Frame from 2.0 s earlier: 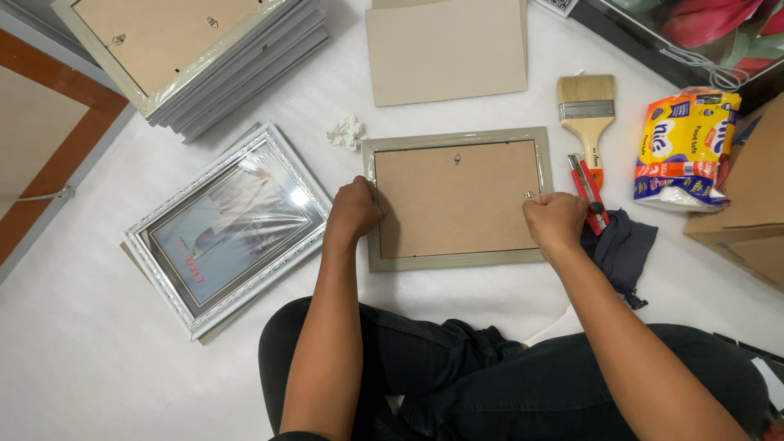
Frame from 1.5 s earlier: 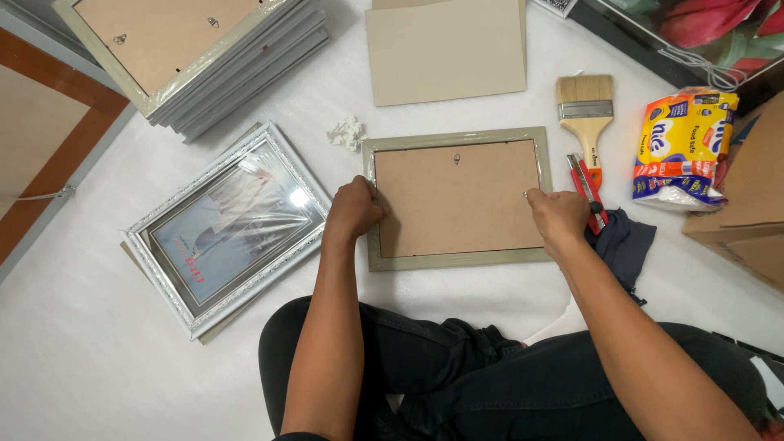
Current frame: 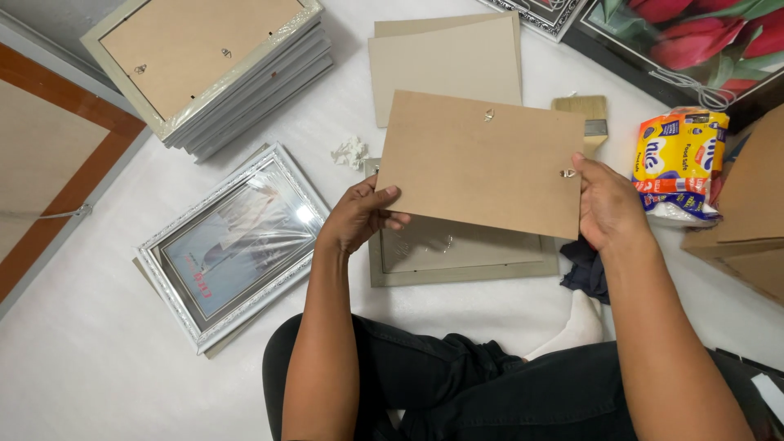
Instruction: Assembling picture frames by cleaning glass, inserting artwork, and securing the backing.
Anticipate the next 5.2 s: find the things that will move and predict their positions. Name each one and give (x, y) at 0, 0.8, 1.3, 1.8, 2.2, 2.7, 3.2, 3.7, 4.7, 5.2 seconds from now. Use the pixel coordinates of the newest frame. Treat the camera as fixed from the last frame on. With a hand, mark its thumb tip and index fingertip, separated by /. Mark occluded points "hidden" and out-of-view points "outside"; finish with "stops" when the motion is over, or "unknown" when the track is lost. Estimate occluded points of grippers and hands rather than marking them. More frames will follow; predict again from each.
brown backing board with metal hangers: (481, 164) (628, 8) (637, 22) (626, 24) stops
grey-green picture frame with glass: (463, 233) (463, 233) (463, 233) (463, 233) (463, 233) (464, 202) stops
red utility knife: (585, 212) (585, 212) (585, 212) (572, 190) (583, 182) (575, 183) (574, 158) (567, 161) (557, 200) (561, 256)
grey cardboard insert sheet: (463, 245) (463, 245) (463, 245) (463, 245) (463, 245) (462, 201) stops
clear plastic film piece: (435, 244) (435, 244) (435, 244) (435, 244) (435, 244) (448, 208) (452, 201) stops
left hand: (394, 190)/(402, 181) (390, 191)/(374, 170) (392, 202)/(364, 192) (389, 214)/(359, 211) (390, 217)/(361, 211) (391, 212)/(367, 207) (460, 252)/(441, 189) (467, 276)/(473, 226) (467, 275)/(472, 226) (464, 274)/(466, 228)
right hand: (578, 161)/(568, 163) (661, 67)/(659, 61) (652, 93)/(674, 84) (560, 219)/(579, 208) (574, 207)/(595, 197) (559, 199)/(564, 197) (574, 178)/(569, 166) (563, 169)/(572, 168) (563, 220)/(563, 205) (576, 285)/(573, 290)

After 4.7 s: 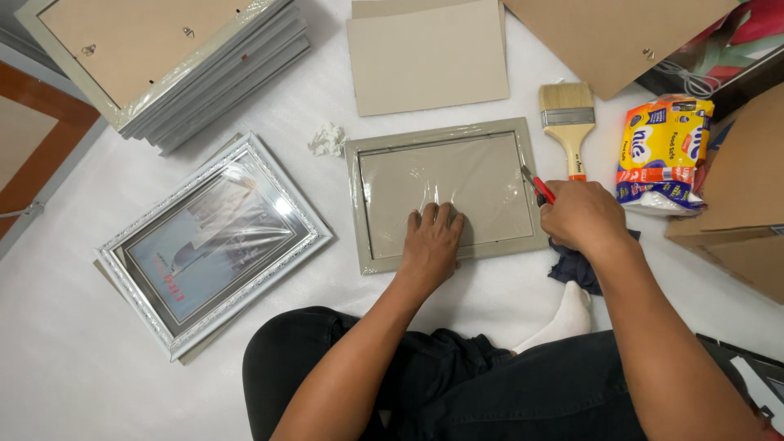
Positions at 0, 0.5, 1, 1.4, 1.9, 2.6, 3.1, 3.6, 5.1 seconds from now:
grey-green picture frame with glass: (445, 196) (445, 196) (445, 196) (445, 196) (445, 196) (445, 196) (445, 196) (445, 196) (461, 221)
red utility knife: (543, 190) (545, 255) (378, 208) (351, 211) (331, 260) (583, 156) (635, 137) (624, 141) (582, 183)
clear plastic film piece: (441, 191) (441, 191) (441, 191) (441, 191) (441, 191) (451, 191) (451, 165) (425, 65) (398, 136)
left hand: (453, 266)/(457, 216) (450, 265)/(451, 218) (460, 264)/(462, 220) (466, 247)/(465, 225) (487, 240)/(484, 238) (447, 230)/(446, 228) (441, 202)/(432, 200) (435, 129)/(399, 87) (415, 219)/(383, 171)
right hand: (550, 210)/(549, 195) (563, 275)/(559, 280) (411, 221)/(408, 193) (393, 215)/(392, 195) (412, 244)/(405, 234) (584, 152)/(572, 149) (579, 160)/(574, 137) (560, 163)/(563, 165) (560, 195)/(575, 188)

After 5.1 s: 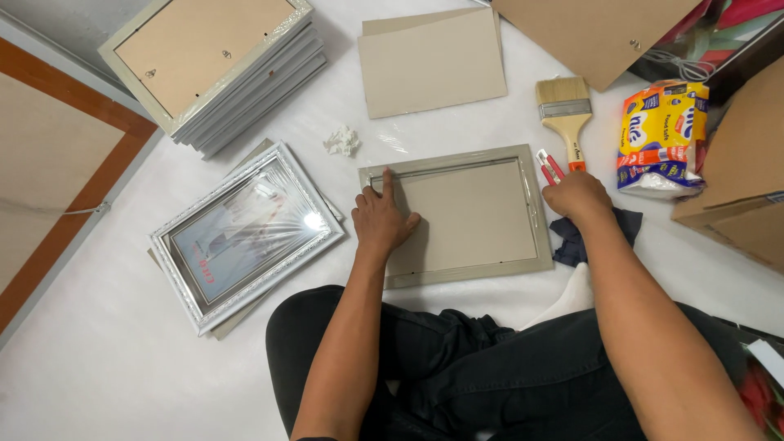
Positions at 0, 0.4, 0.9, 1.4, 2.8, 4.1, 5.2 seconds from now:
red utility knife: (552, 173) (534, 182) stops
grey cardboard insert sheet: (458, 219) (457, 217) (453, 213) (452, 213) (497, 84) (426, 75) (426, 75)
wide paintbrush with orange handle tip: (567, 123) (567, 123) (567, 123) (567, 123) (567, 123) (554, 129) (544, 99)
left hand: (414, 215)/(386, 173) (424, 236)/(384, 184) (412, 265)/(386, 199) (413, 265)/(388, 200) (371, 170)/(349, 166) (380, 168)/(367, 162) (353, 158)/(337, 130)
right hand: (554, 194)/(571, 189) (518, 206)/(536, 162) (502, 246)/(517, 176) (496, 237)/(510, 183) (569, 113)/(567, 111) (550, 100)/(557, 93) (572, 159)/(565, 112)

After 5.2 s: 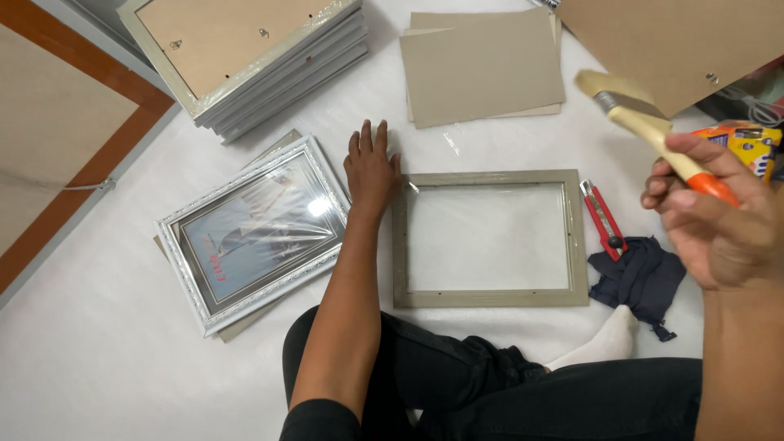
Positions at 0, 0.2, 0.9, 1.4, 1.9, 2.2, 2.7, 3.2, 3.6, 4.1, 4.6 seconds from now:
wide paintbrush with orange handle tip: (649, 126) (566, 174) (489, 268) (474, 276) (532, 245) (475, 244) (586, 236) (590, 244) (465, 279) (536, 267) (613, 233)
left hand: (396, 158)/(382, 126) (386, 146)/(386, 131) (414, 211)/(397, 202) (415, 215)/(399, 215) (416, 219)/(415, 197) (405, 207)/(404, 205) (409, 203)/(398, 199) (407, 203)/(396, 206) (405, 210)/(386, 202) (406, 222)/(382, 208) (406, 222)/(382, 204)
right hand: (673, 199)/(667, 142) (587, 251)/(576, 180) (488, 257)/(485, 245) (481, 272)/(475, 258) (530, 238)/(524, 225) (482, 233)/(475, 226) (564, 214)/(564, 213) (577, 223)/(582, 223) (474, 272)/(464, 261) (545, 248)/(531, 236) (583, 228)/(592, 228)

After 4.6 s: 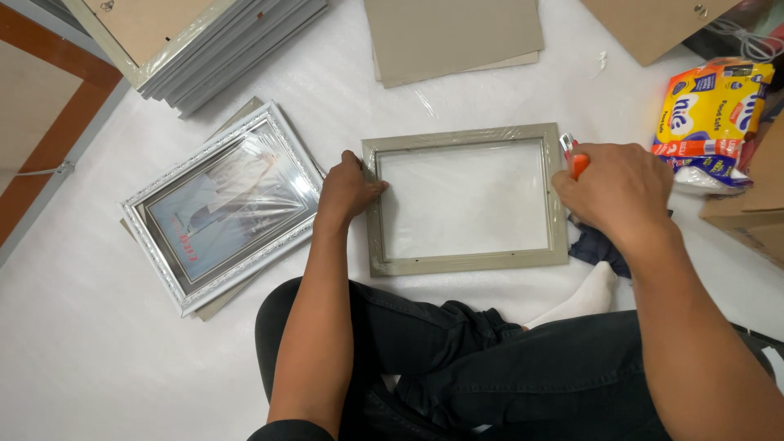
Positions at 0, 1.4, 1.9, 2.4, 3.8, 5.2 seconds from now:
wide paintbrush with orange handle tip: (572, 172) (442, 185) (527, 173) (540, 171) (527, 192) (538, 185)
right hand: (559, 179)/(569, 179) (463, 180)/(458, 174) (546, 154)/(543, 154) (555, 154)/(554, 158) (538, 188)/(538, 188) (547, 158)/(554, 174)

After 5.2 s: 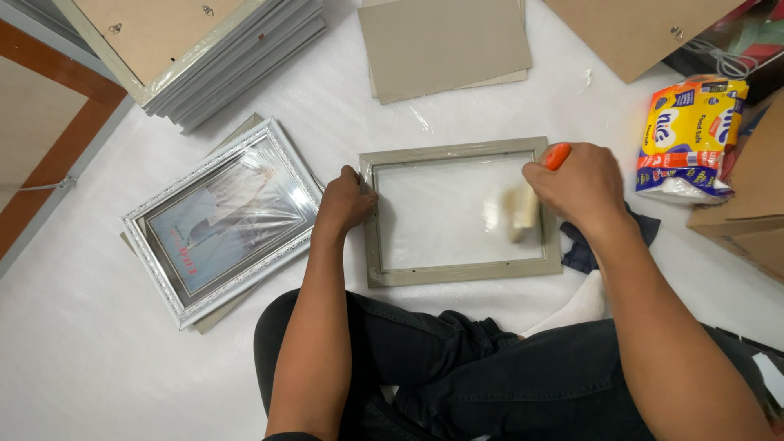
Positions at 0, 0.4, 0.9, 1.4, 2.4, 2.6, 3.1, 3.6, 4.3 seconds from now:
wide paintbrush with orange handle tip: (530, 196) (530, 193) (520, 201) (494, 206) (418, 228) (415, 200) (405, 213) (407, 202) (522, 181)
right hand: (538, 170)/(546, 185) (545, 165)/(551, 179) (539, 196)/(536, 193) (517, 220)/(508, 206) (436, 215)/(432, 214) (437, 197)/(432, 194) (420, 235)/(410, 228) (428, 235)/(405, 221) (537, 207)/(532, 198)

